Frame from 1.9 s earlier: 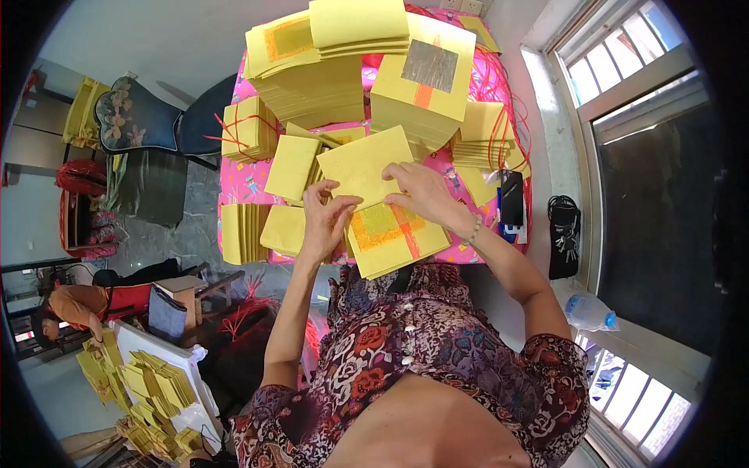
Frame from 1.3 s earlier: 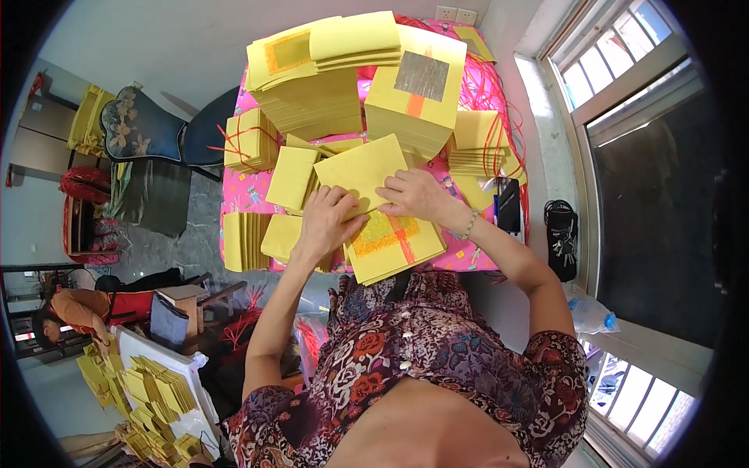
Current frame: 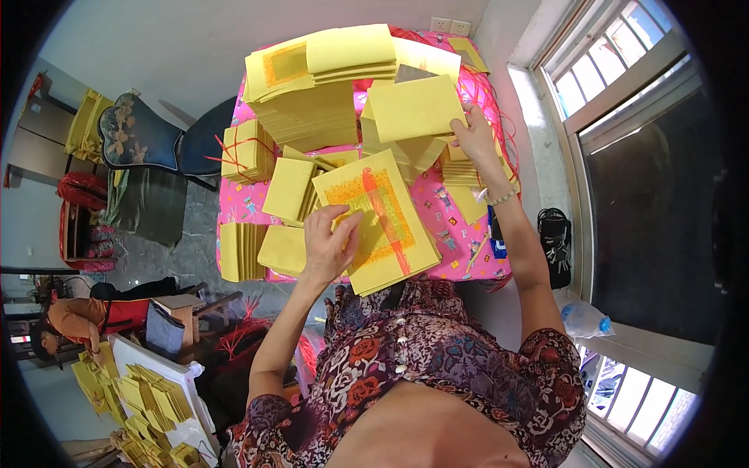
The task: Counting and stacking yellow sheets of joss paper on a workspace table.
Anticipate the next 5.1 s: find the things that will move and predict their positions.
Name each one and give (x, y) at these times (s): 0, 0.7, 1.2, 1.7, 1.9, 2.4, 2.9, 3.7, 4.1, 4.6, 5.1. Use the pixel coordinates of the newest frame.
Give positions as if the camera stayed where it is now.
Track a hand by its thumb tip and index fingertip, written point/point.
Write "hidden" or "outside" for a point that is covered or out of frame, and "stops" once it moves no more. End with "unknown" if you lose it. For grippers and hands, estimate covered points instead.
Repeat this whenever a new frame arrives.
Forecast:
yellow joss paper sheet: (374, 220) (372, 218) (368, 213) (367, 211) (366, 210) (371, 214) (362, 187) stops
left hand: (352, 228)/(359, 213) (388, 285)/(378, 260) (381, 268)/(375, 269) (381, 266)/(374, 269) (381, 266)/(371, 270) (351, 234)/(343, 228) (374, 231)/(371, 196) (384, 235)/(375, 193) (383, 236)/(373, 195) unknown
right hand: (451, 119)/(456, 108) (418, 272)/(413, 253) (413, 259)/(417, 252) (412, 259)/(417, 253) (411, 255)/(415, 250) (401, 217)/(399, 207) (391, 184)/(394, 175) (384, 177)/(393, 174) (396, 170)/(409, 167) (383, 213)/(393, 208) (385, 216)/(392, 208)

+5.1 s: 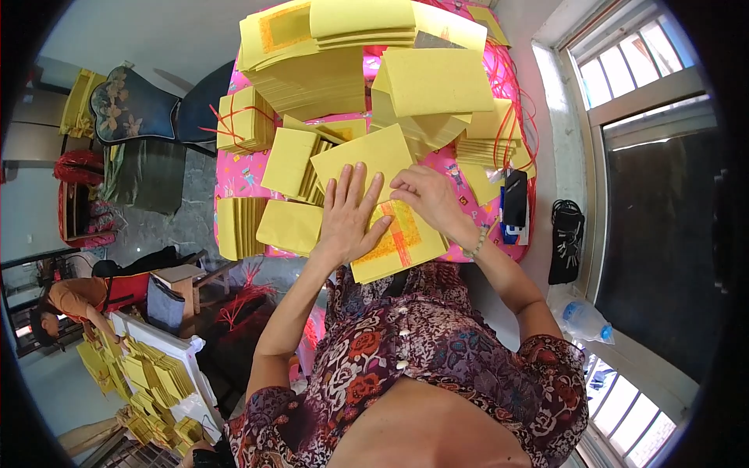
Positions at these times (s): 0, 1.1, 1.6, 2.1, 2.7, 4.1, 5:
yellow joss paper sheet: (363, 163) (365, 161) (364, 160) (363, 173) (431, 70) (438, 79) (438, 79)
yellow joss paper sheet: (397, 235) (397, 235) (397, 235) (397, 235) (397, 235) (383, 208) (376, 202)
left hand: (388, 218)/(378, 175) (369, 203)/(373, 172) (329, 188)/(315, 177) (322, 202)/(320, 180) (387, 92)/(372, 73) (396, 271)/(389, 241) (390, 253)/(378, 257)
right hand: (392, 197)/(400, 188) (384, 198)/(391, 179) (384, 198)/(387, 182) (397, 181)/(415, 139) (478, 82)/(481, 69) (429, 258)/(424, 235) (422, 256)/(425, 244)

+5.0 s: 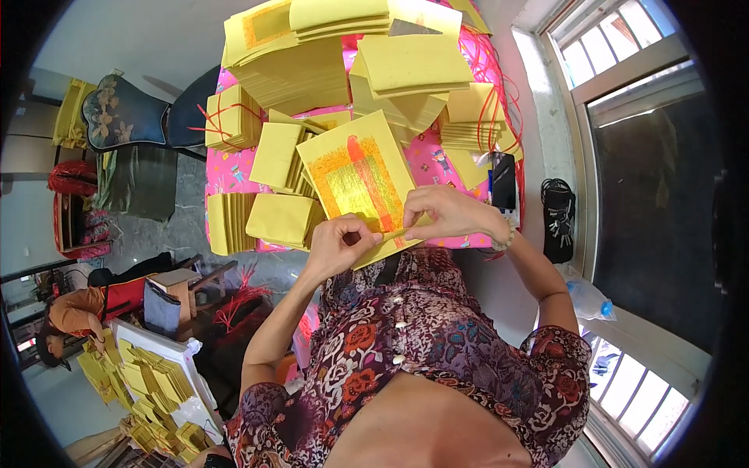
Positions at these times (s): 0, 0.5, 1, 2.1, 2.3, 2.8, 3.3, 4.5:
yellow joss paper sheet: (358, 180) (360, 180) (355, 159) (352, 152) stops
left hand: (379, 238)/(367, 243) (354, 237)/(348, 218) (335, 191)/(324, 177) (376, 210)/(369, 163) unknown
right hand: (411, 239)/(413, 227) (408, 212)/(411, 202) (386, 167)/(384, 153) (381, 152)/(392, 143) (381, 150)/(392, 143) (380, 150)/(392, 142) (378, 176)/(391, 169) (375, 186)/(387, 167)

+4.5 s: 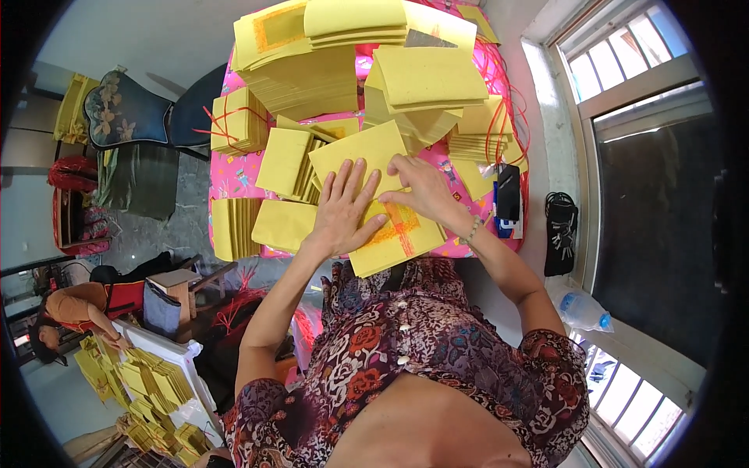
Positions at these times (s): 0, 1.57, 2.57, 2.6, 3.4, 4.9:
yellow joss paper sheet: (359, 160) (423, 63) (432, 69) stops
yellow joss paper sheet: (396, 229) (396, 229) (396, 229) (396, 229) (371, 192) (365, 163)
left hand: (384, 218)/(375, 172) (386, 79)/(380, 74) (387, 165)/(368, 135) (387, 185)/(372, 155) (390, 255)/(383, 251) (386, 228)/(384, 185)
right hand: (383, 196)/(396, 178) (464, 69)/(474, 55) (477, 92)/(485, 84) (474, 101)/(480, 92) (421, 249)/(427, 238) (385, 150)/(388, 139)

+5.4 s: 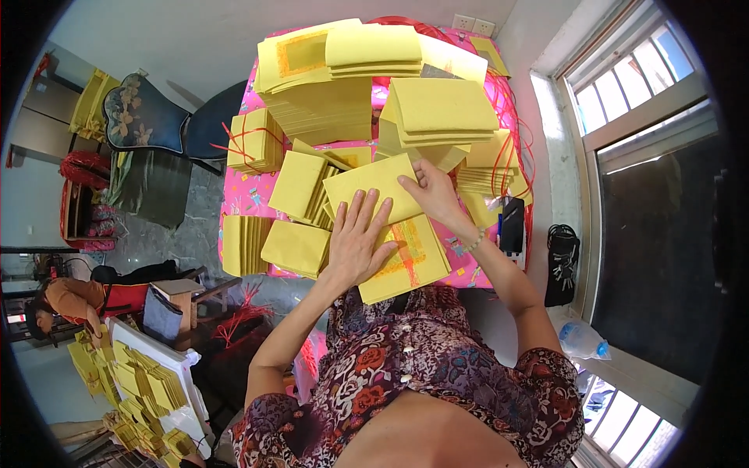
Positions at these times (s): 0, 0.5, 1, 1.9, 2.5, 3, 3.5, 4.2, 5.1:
yellow joss paper sheet: (374, 191) (374, 191) (374, 191) (375, 191) (374, 191) (373, 189) (371, 190) (370, 191) (385, 149)
right hand: (400, 179)/(406, 176) (400, 177)/(406, 177) (400, 176)/(403, 175) (401, 175)/(404, 175) (398, 216)/(409, 212) (395, 218)/(408, 213) (390, 224)/(407, 213) (390, 222)/(395, 205) (445, 156)/(444, 134)

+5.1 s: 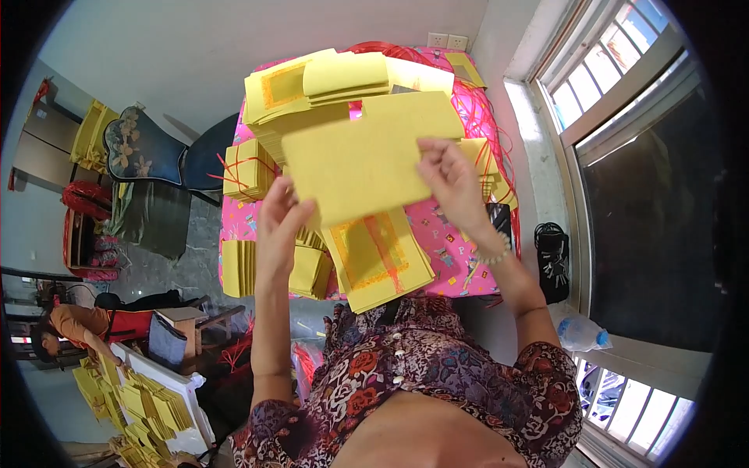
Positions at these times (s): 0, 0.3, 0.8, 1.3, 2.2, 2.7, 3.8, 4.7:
yellow joss paper sheet: (357, 166) (404, 107) (411, 119) (407, 121) (414, 115) stops
yellow joss paper sheet: (377, 252) (377, 252) (377, 252) (377, 252) (367, 238) (366, 238) (363, 237) (350, 209)
left hand: (310, 199)/(307, 174) (370, 122)/(368, 117) (379, 129)/(373, 121) (378, 132)/(358, 120) (385, 303)/(377, 281) (387, 301)/(379, 284) (381, 290)/(374, 290) (329, 226)/(310, 198)
right hand: (415, 167)/(414, 148) (453, 102)/(453, 92) (452, 117)/(453, 108) (452, 118)/(456, 109) (417, 291)/(414, 274) (414, 282)/(420, 274) (414, 281)/(415, 273) (386, 209)/(385, 200)

